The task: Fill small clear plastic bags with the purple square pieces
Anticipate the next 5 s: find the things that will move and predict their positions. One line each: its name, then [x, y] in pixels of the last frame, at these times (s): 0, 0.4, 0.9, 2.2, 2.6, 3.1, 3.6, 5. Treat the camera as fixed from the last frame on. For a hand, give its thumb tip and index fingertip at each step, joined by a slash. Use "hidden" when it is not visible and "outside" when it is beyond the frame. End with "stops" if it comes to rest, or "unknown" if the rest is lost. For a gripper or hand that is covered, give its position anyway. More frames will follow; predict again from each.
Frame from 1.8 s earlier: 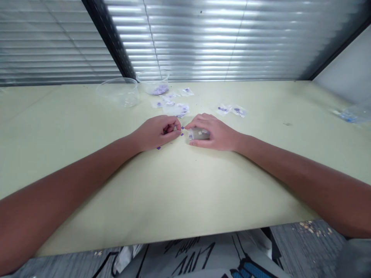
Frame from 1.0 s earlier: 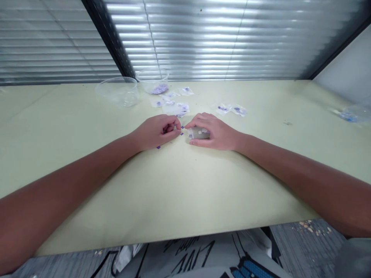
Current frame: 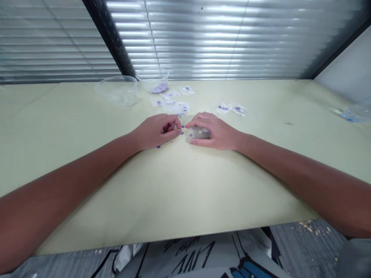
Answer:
left hand: [180, 133]/[177, 134] [180, 133]/[177, 134] [180, 133]/[177, 133] [179, 133]/[177, 133] [179, 132]/[176, 133] [179, 132]/[177, 134] [179, 132]/[176, 134] [180, 130]/[182, 123]
right hand: [191, 144]/[186, 132] [191, 143]/[185, 132] [190, 144]/[186, 132] [191, 143]/[186, 132] [190, 143]/[186, 131] [190, 143]/[185, 132] [190, 143]/[184, 131] [203, 119]/[201, 101]

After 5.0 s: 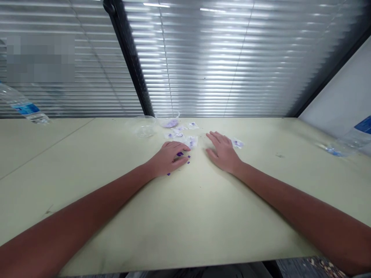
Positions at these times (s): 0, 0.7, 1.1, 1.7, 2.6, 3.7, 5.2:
small clear plastic bag with purple pieces: [192, 142] [198, 151] [199, 158] [204, 161] [204, 161] [207, 161] [202, 161]
bunch of purple square pieces: [180, 154] [180, 156] [181, 159] [180, 154] [181, 156] hidden [185, 164]
left hand: [188, 159]/[190, 153] [186, 158]/[189, 157] [186, 162]/[189, 162] [176, 152]/[182, 153] [181, 148]/[177, 153] [198, 169]/[203, 160] [192, 170]/[199, 160]
right hand: [208, 149]/[205, 136] [201, 159]/[198, 142] [199, 170]/[194, 151] [199, 170]/[202, 158] [199, 168]/[196, 156] [199, 164]/[193, 155] [198, 165]/[198, 156]

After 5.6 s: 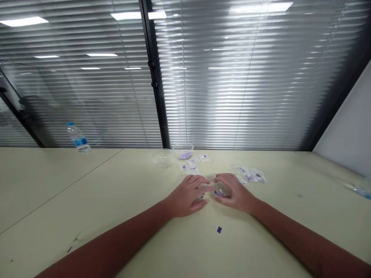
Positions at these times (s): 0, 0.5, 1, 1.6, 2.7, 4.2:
small clear plastic bag with purple pieces: [220, 191] [218, 183] [220, 187] [218, 188] [217, 188] hidden
bunch of purple square pieces: [197, 192] [190, 186] [190, 186] [190, 186] [191, 190] [195, 193]
left hand: [207, 202]/[216, 191] [209, 222]/[217, 218] [186, 177]/[186, 181] [170, 195]/[177, 181] [192, 187]/[192, 191] [187, 179]/[189, 169]
right hand: [216, 196]/[214, 183] [214, 189]/[215, 178] [215, 194]/[216, 182] [214, 195]/[217, 187] [213, 196]/[217, 187] [230, 178]/[230, 167]

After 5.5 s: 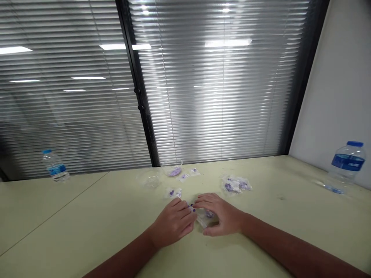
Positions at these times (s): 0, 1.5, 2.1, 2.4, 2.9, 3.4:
small clear plastic bag: [204, 218] [206, 207] stops
bunch of purple square pieces: [191, 208] [186, 211] [192, 208] [190, 208] [189, 213] [185, 212]
left hand: [192, 218]/[196, 221] [192, 212]/[190, 216] [192, 211]/[189, 214] [191, 210]/[194, 208] [193, 213]/[190, 216] [190, 211]/[189, 214]
right hand: [204, 240]/[193, 208] [202, 215]/[203, 203] [203, 216]/[202, 203] [203, 217]/[202, 204] stops

